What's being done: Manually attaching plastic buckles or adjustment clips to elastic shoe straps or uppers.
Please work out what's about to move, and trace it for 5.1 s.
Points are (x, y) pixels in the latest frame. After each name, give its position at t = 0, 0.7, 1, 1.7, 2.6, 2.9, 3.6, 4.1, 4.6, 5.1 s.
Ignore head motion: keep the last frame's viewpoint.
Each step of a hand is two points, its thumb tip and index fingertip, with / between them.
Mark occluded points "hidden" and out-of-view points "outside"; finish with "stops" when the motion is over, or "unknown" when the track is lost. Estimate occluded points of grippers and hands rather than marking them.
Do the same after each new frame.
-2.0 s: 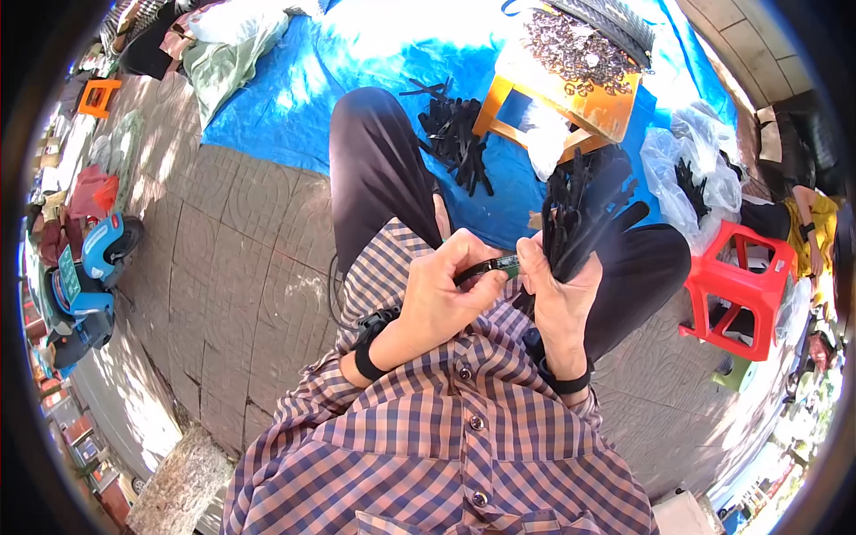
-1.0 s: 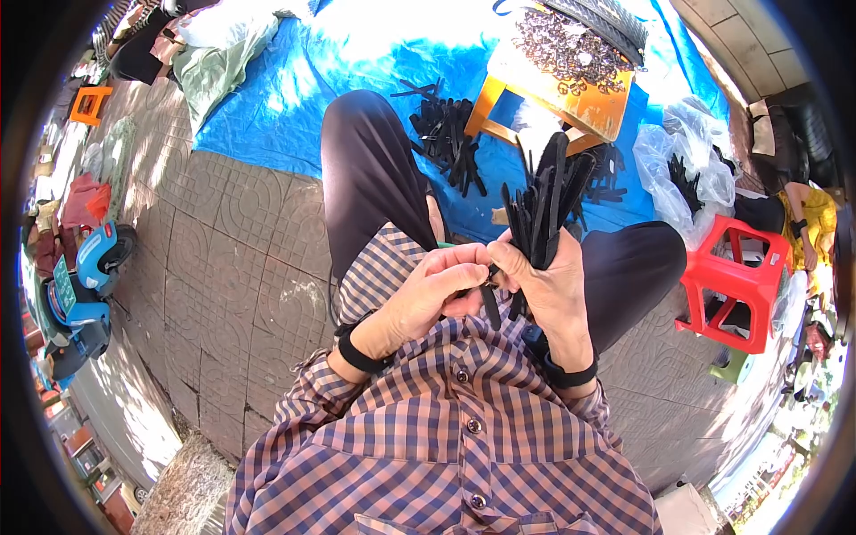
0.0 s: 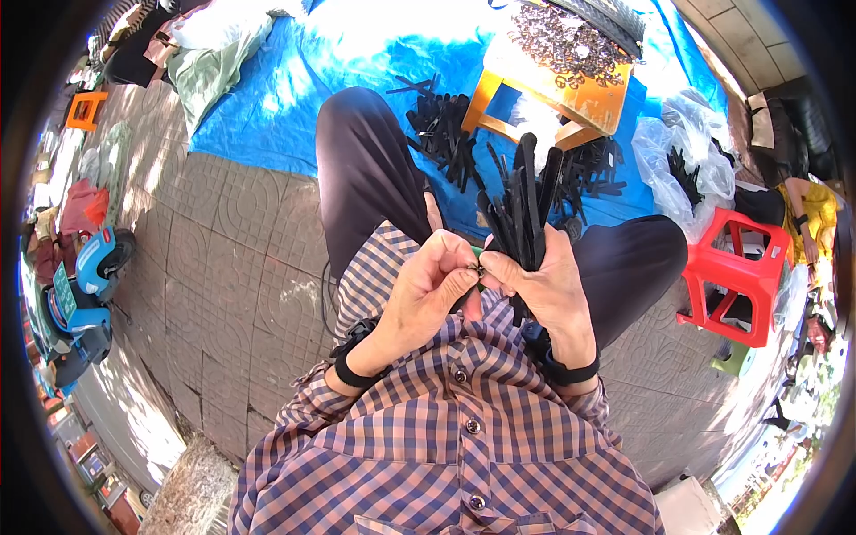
bundle of black straps: (522, 221) (515, 217) (527, 215) (525, 211) (544, 214) (536, 213) (564, 227) (566, 235) (592, 256) (599, 220)
black elastic strap: (464, 294) (462, 292) (473, 264) (479, 252) (477, 264) (475, 263) (480, 268) (490, 266) (508, 258) (525, 297)
small metal buckle: (476, 269) (467, 270) (466, 267) (467, 275) (461, 294) (461, 295) (463, 288) (479, 281) (490, 259) (512, 271)
left hand: (474, 269)/(470, 267) (464, 268)/(464, 263) (465, 271)/(463, 263) (468, 278)/(473, 270) (456, 299)/(460, 286) (460, 299)/(461, 286) (460, 296)/(458, 280) (475, 279)/(469, 275) (490, 264)/(481, 247) (491, 277)/(502, 272)
right hand: (484, 255)/(489, 238) (484, 255)/(486, 233) (490, 248)/(488, 233) (486, 254)/(484, 229) (487, 258)/(494, 238) (486, 251)/(490, 231) (492, 262)/(498, 249) (500, 264)/(510, 249) (513, 264)/(528, 246) (542, 241)/(547, 219)

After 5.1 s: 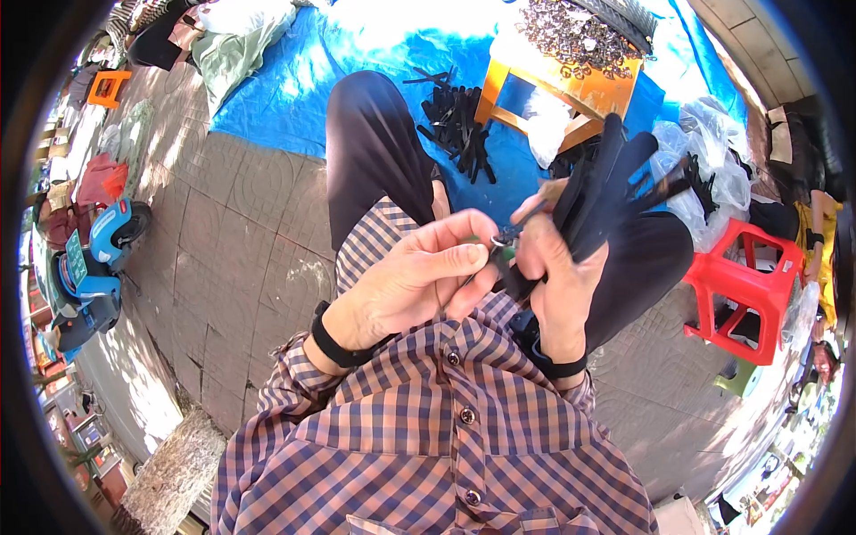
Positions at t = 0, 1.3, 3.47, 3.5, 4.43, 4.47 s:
bundle of black straps: (595, 201) (570, 183) (599, 225) (599, 222) (561, 203) (571, 180)
black elastic strap: (512, 272) (513, 199) (502, 217) (504, 218) hidden hidden
left hand: (476, 246)/(489, 244) (496, 225)/(488, 244) (482, 232)/(480, 252) (485, 233)/(484, 255) (495, 274)/(505, 277) (503, 299)/(510, 300)
right hand: (534, 218)/(542, 197) (541, 199)/(546, 189) (542, 227)/(544, 224) (550, 228)/(551, 225) (524, 201)/(547, 186) (531, 191)/(553, 181)

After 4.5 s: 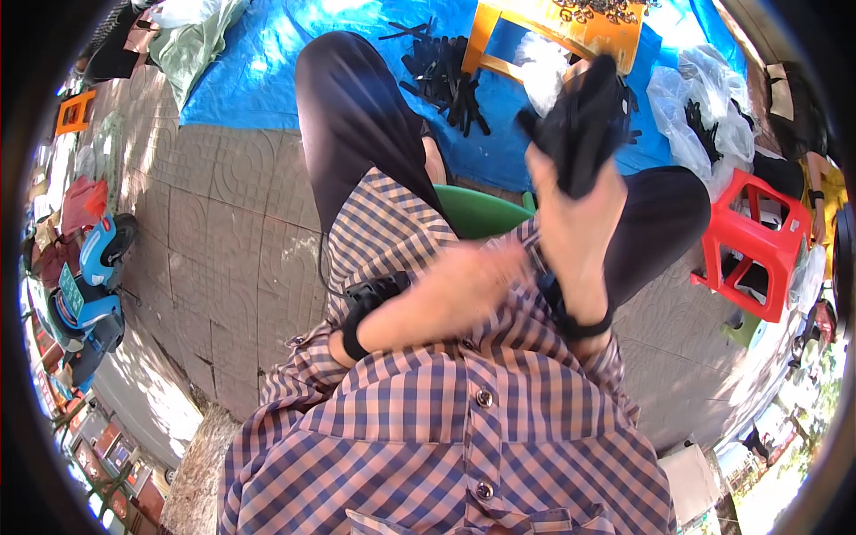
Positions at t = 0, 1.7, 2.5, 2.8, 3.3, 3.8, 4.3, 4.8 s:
bundle of black straps: (580, 134) (577, 157) (564, 157) (566, 156) (576, 165) (611, 152) (594, 127) (633, 33)
black elastic strap: hidden hidden hidden hidden hidden hidden (531, 152) (481, 98)
right hand: (537, 148)/(560, 136) (566, 142)/(553, 143) (547, 143)/(537, 150) (549, 145)/(537, 146) (564, 146)/(552, 149) (611, 136)/(587, 134) (568, 129)/(549, 99) (592, 47)/(595, 47)

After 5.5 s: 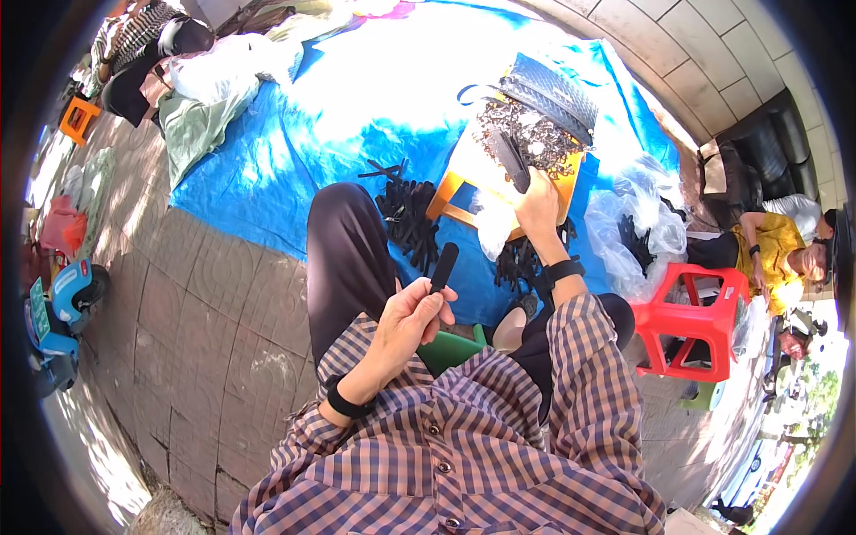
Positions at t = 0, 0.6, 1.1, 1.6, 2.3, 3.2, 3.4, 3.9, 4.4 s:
bundle of black straps: (514, 163) (510, 161) (562, 184) (560, 256) (529, 283) (489, 285) (486, 287) (550, 270) (547, 268)
black elastic strap: (443, 269) (438, 265) (438, 254) (473, 227) hidden hidden hidden hidden hidden
black elastic strap: hidden hidden hidden hidden hidden (473, 321) (463, 326) (420, 283) (449, 306)
small metal buckle: hidden hidden hidden hidden (491, 288) hidden hidden (472, 283) (482, 285)
left hand: (439, 295)/(451, 299) (437, 293)/(451, 297) (443, 286)/(454, 278) (480, 240)/(485, 244) (468, 258)/(481, 266) (447, 322)/(447, 318) (447, 326)/(446, 319) (403, 313)/(412, 270) (425, 325)/(437, 291)
right hand: (504, 184)/(531, 169) (517, 183)/(529, 167) (539, 185)/(539, 184) (551, 247)/(545, 245) (505, 295)/(500, 288) (461, 307)/(464, 303) (463, 313)/(460, 307) (487, 284)/(491, 271) (493, 284)/(496, 270)

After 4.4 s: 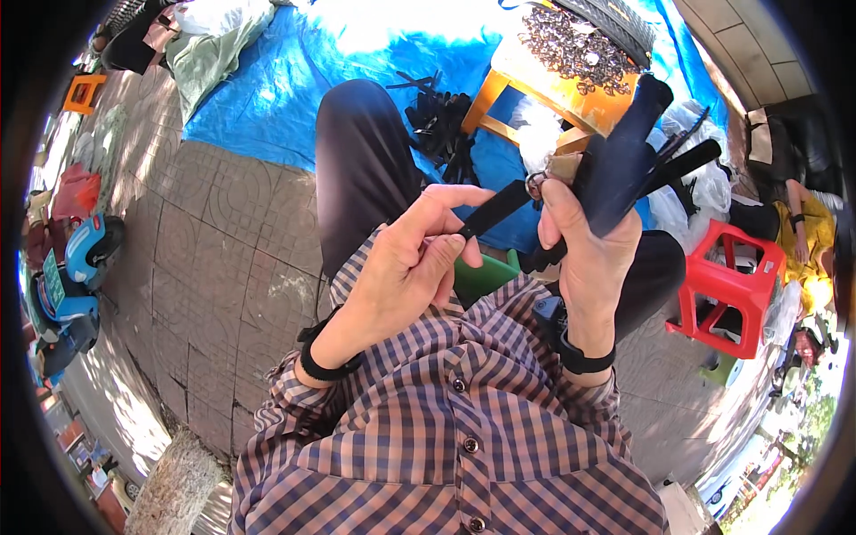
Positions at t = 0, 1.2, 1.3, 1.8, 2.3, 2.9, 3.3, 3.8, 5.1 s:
bundle of black straps: (619, 174) (600, 206) (605, 204) (590, 223) (602, 203) (617, 225) (599, 205) (592, 209) (586, 212)
black elastic strap: (492, 211) (478, 235) (467, 242) (467, 225) (483, 220) (503, 215) (476, 226) (492, 261) (479, 276)
small metal buckle: (536, 186) (511, 213) (515, 216) (497, 242) (509, 232) (523, 220) (532, 212) (519, 239) hidden
left hand: (460, 234)/(478, 192) (464, 209)/(481, 211) (462, 209)/(482, 193) (453, 205)/(490, 236) (477, 243)/(486, 222) (489, 234)/(489, 208) (457, 233)/(480, 233) (475, 260)/(489, 269) (500, 276)/(491, 259)
right hand: (552, 186)/(554, 170) (524, 221)/(526, 213) (526, 218)/(533, 204) (507, 242)/(512, 230) (540, 209)/(553, 209) (574, 225)/(574, 213) (543, 212)/(546, 201) (530, 235)/(532, 218) (520, 240)/(532, 222)

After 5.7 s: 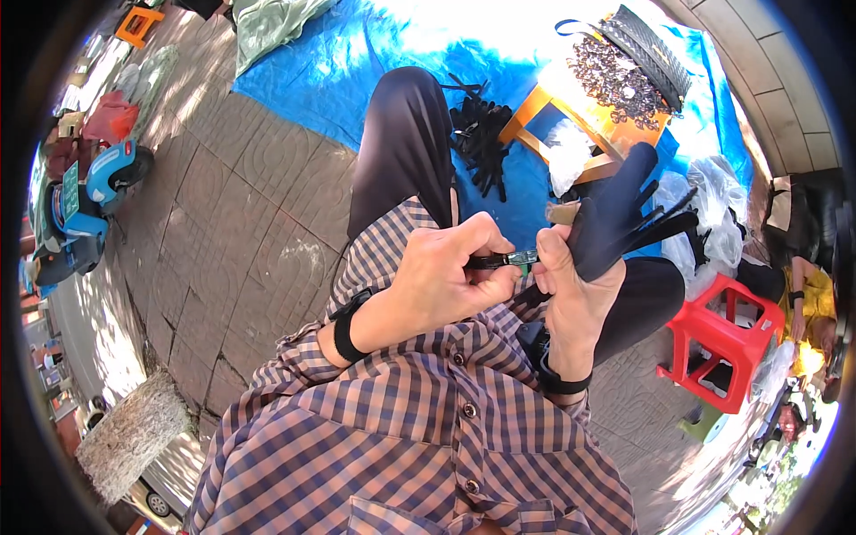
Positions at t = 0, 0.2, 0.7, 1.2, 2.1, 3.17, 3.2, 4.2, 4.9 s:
bundle of black straps: (609, 221) (609, 217) (602, 217) (595, 214) (585, 217) (583, 212) (583, 212) (572, 203) (570, 202)
black elastic strap: (488, 261) (494, 253) (487, 252) (481, 254) (502, 293) (516, 259) (518, 258) (493, 263) (493, 253)
small metal buckle: (526, 257) (513, 251) (506, 250) (508, 249) (504, 282) (506, 265) (508, 265) (498, 250) (490, 246)
left hand: (502, 268)/(499, 251) (500, 261)/(497, 247) (500, 259)/(492, 243) (499, 256)/(492, 247) (509, 266)/(524, 288) (509, 256)/(522, 266) (510, 254)/(523, 265) (496, 250)/(494, 238) (486, 247)/(486, 236)
right hand: (549, 230)/(551, 237) (549, 223)/(551, 230) (544, 223)/(547, 230) (539, 224)/(543, 226) (543, 233)/(534, 223) (541, 222)/(544, 211) (542, 222)/(544, 211) (523, 218)/(526, 196) (519, 222)/(523, 199)

